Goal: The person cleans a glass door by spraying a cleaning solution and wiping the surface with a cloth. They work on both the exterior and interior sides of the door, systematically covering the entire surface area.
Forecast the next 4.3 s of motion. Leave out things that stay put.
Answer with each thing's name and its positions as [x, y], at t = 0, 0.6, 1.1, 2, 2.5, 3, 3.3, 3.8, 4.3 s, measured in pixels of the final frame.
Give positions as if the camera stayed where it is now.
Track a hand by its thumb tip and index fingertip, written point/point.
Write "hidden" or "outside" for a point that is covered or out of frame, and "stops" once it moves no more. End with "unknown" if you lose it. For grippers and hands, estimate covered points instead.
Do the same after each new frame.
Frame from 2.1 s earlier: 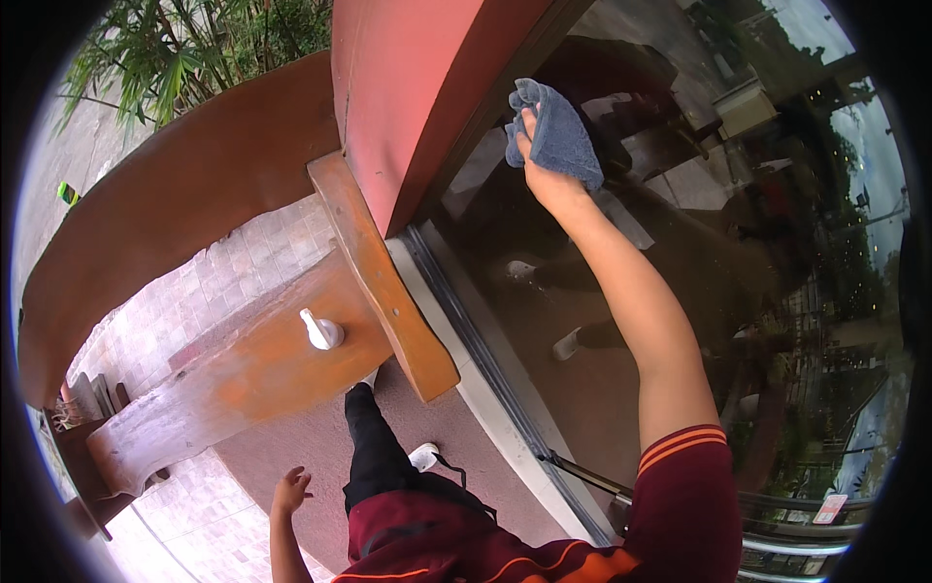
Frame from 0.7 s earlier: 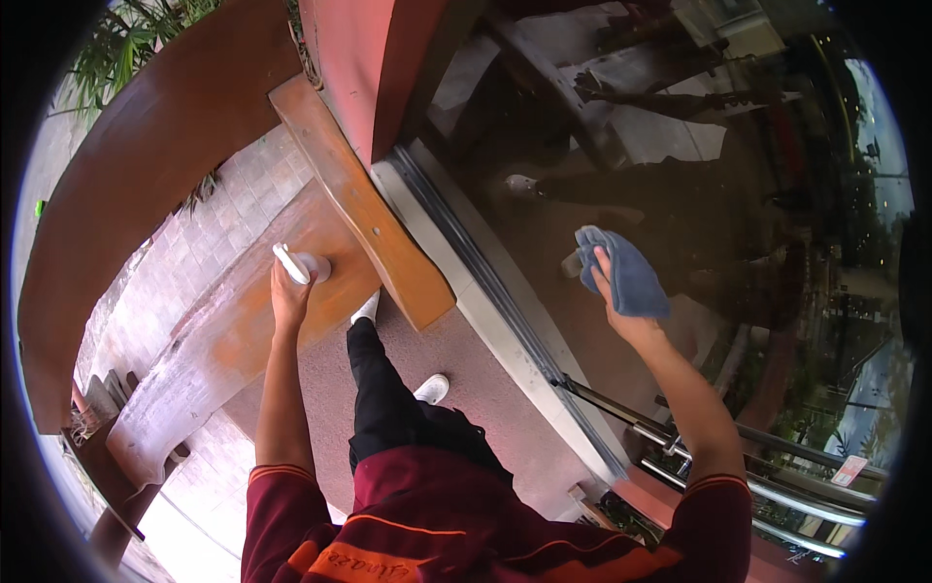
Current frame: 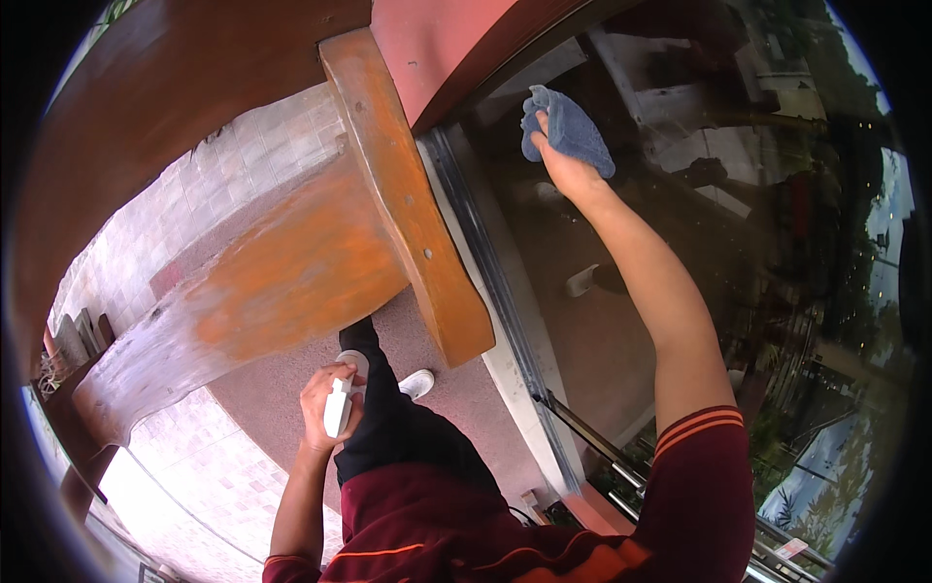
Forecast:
blue-grey cleaning cloth: [568, 131] [525, 97] [499, 190] [530, 105] [622, 421] [584, 105] [627, 376] [671, 317] [692, 458]
white spray bottle: [344, 394] [504, 415] [447, 496] [440, 513] [430, 525] [405, 520] [388, 514] [358, 539] [367, 509]
left hand: [355, 394]/[353, 367] [532, 429]/[546, 402] [456, 483]/[451, 468] [446, 504]/[438, 493] [435, 520]/[430, 511] [415, 517]/[403, 506] [396, 518]/[388, 508] [372, 543]/[365, 532] [386, 529]/[381, 517]
right hand: [539, 142]/[543, 123] [518, 130]/[503, 110] [495, 219]/[488, 206] [518, 130]/[507, 114] [619, 433]/[614, 429] [565, 135]/[555, 118] [621, 396]/[617, 389] [659, 344]/[645, 327] [681, 473]/[677, 464]

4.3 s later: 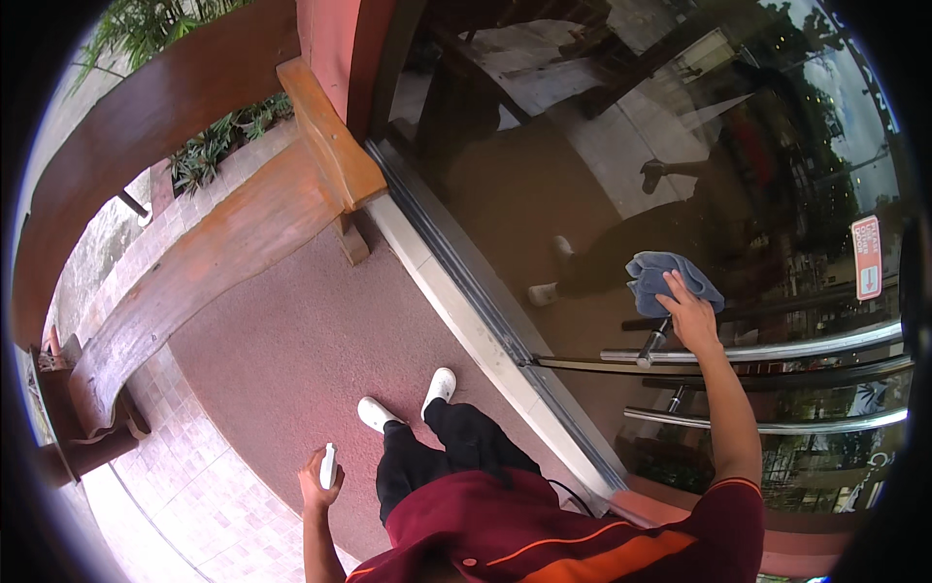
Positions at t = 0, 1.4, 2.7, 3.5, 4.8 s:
blue-grey cleaning cloth: [673, 284] [441, 14] [518, 78] [512, 52] [747, 87]
white spray bottle: [329, 468] [196, 204] [216, 227] [222, 307] [268, 247]
left hand: [336, 469]/[329, 450] [205, 199]/[211, 184] [226, 219]/[235, 204] [230, 295]/[232, 280] [283, 241]/[289, 226]
right hand: [675, 312]/[660, 301] [426, 35]/[430, 23] [501, 95]/[504, 75] [492, 65]/[489, 51] [715, 100]/[737, 62]

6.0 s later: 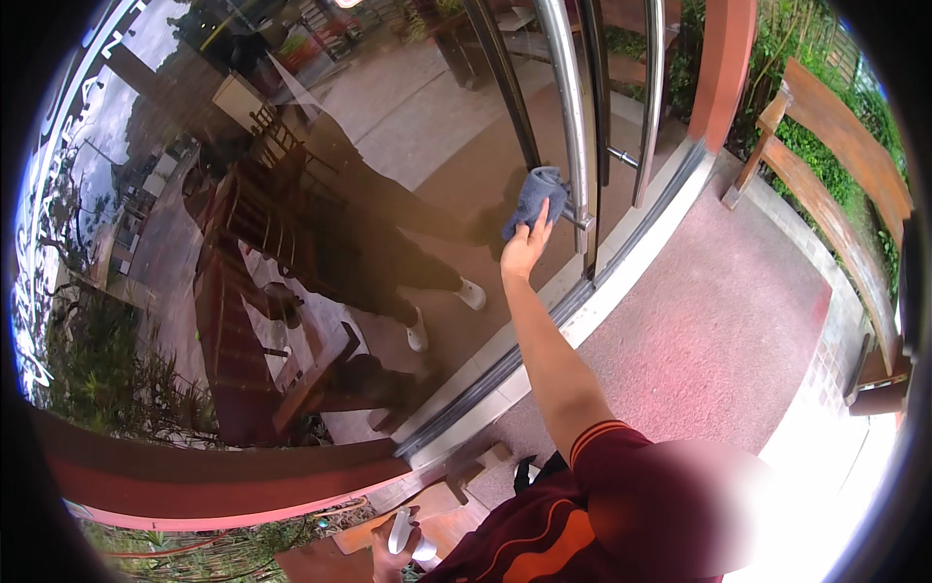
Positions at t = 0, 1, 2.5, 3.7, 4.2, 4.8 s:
blue-grey cleaning cloth: [537, 201] outside [643, 350] [679, 103] [606, 60] [491, 26]
white spray bottle: [409, 538] [443, 503] [444, 530] [720, 274] [726, 266] [667, 189]
glass door with steel handle: [648, 102] [648, 102] [648, 102] [648, 102] [669, 52] [595, 38]
left hand: [417, 531]/[413, 512] [456, 498]/[452, 479] [458, 530]/[453, 518] [724, 272]/[716, 255] [727, 258]/[711, 249] [672, 182]/[657, 180]
right hand: [520, 213]/[546, 186] [468, 25]/outside [666, 335]/[658, 327] [718, 135]/[703, 119] [626, 86]/[621, 86] [496, 40]/[486, 38]

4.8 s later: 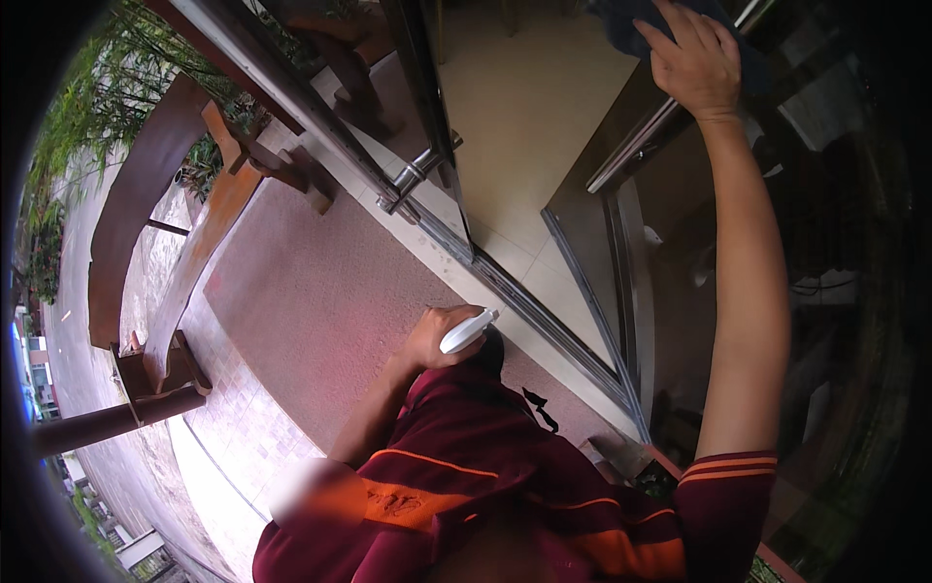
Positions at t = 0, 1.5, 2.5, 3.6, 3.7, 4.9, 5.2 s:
blue-grey cleaning cloth: [681, 32] outside outside [171, 14] [174, 10] hidden hidden
white spray bottle: [467, 334] outside outside outside outside outside outside
glass door with steel handle: [714, 233] [723, 199] stops
left hand: [479, 343]/[485, 321] outside outside outside outside outside outside
right hand: [658, 46]/[645, 23] outside outside [201, 14]/[195, 8] [210, 8]/outside outside unknown

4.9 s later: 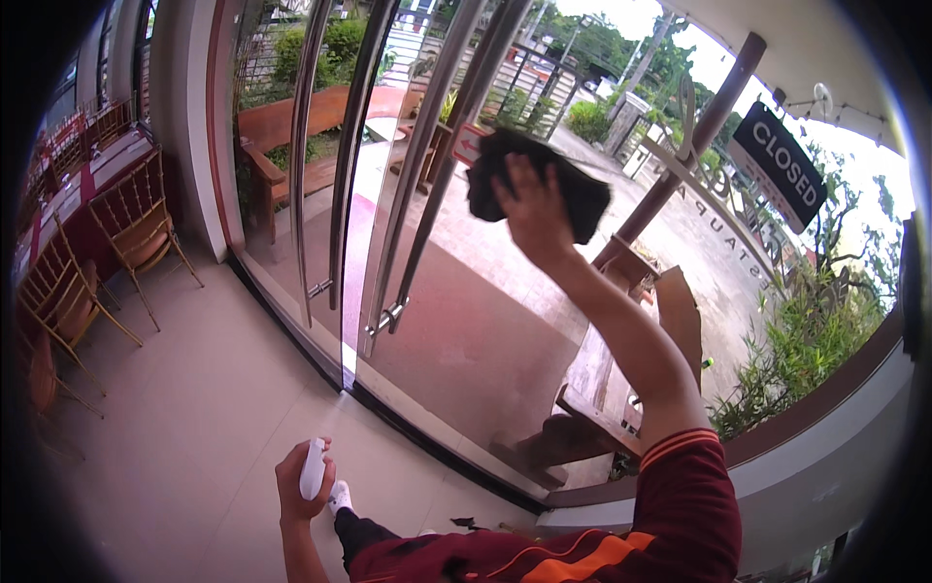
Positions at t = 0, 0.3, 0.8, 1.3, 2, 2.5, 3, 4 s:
blue-grey cleaning cloth: [536, 184] [602, 46] [550, 225] [476, 210] [749, 429] [540, 507] [649, 478] [650, 457]
white spray bottle: [315, 471] [297, 464] [284, 401] [271, 423] [392, 431] [560, 453] [512, 414] [311, 404]
left hand: [328, 464]/[322, 446] [305, 453]/[300, 435] [300, 400]/[300, 379] [288, 424]/[289, 403] [402, 417]/[410, 397] [586, 449]/[590, 439] [536, 401]/[533, 392] [311, 365]/[307, 339]
right hand: [518, 213]/[502, 183] [585, 72]/[570, 31] [555, 232]/[529, 204] [461, 228]/[446, 207] [738, 432]/[760, 429] [555, 503]/[551, 494] [651, 479]/[660, 472] [666, 445]/[668, 439]

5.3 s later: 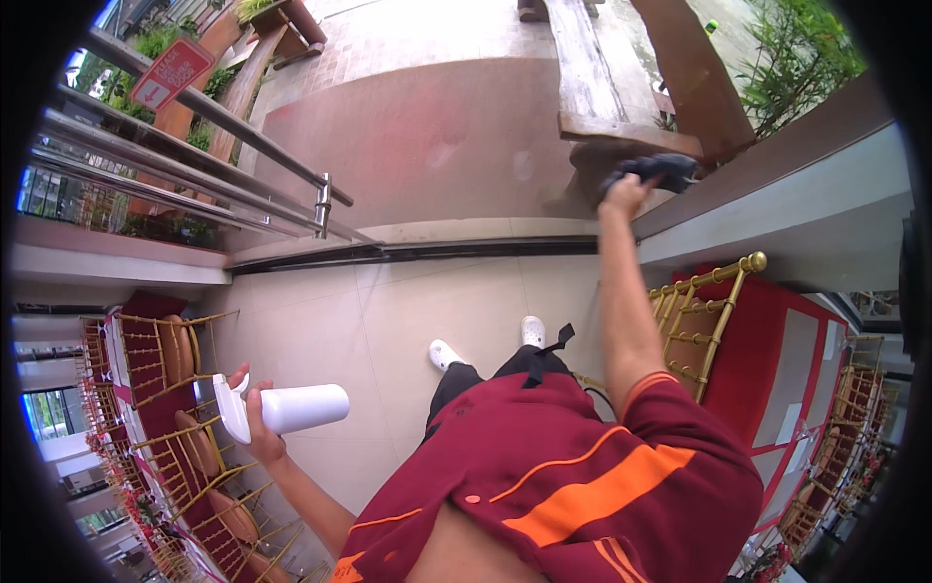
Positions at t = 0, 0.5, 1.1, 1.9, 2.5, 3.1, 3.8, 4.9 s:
blue-grey cleaning cloth: [652, 173] [482, 191] [546, 44] [576, 61] outside hidden hidden [403, 194]
white spray bottle: [284, 408] [254, 418] [277, 371] [383, 253] [391, 289] [371, 325] [363, 337] [420, 354]
left hand: [253, 392]/[235, 371] [225, 399]/[209, 376] [261, 351]/[246, 323] [380, 239]/[388, 195] [406, 282]/[406, 248] [388, 310]/[384, 282] [374, 321]/[363, 301] [423, 333]/[412, 321]
right hand: [628, 175]/[661, 165] [503, 181]/[502, 173] [526, 85]/[515, 46] [566, 81]/[552, 46] outside unknown

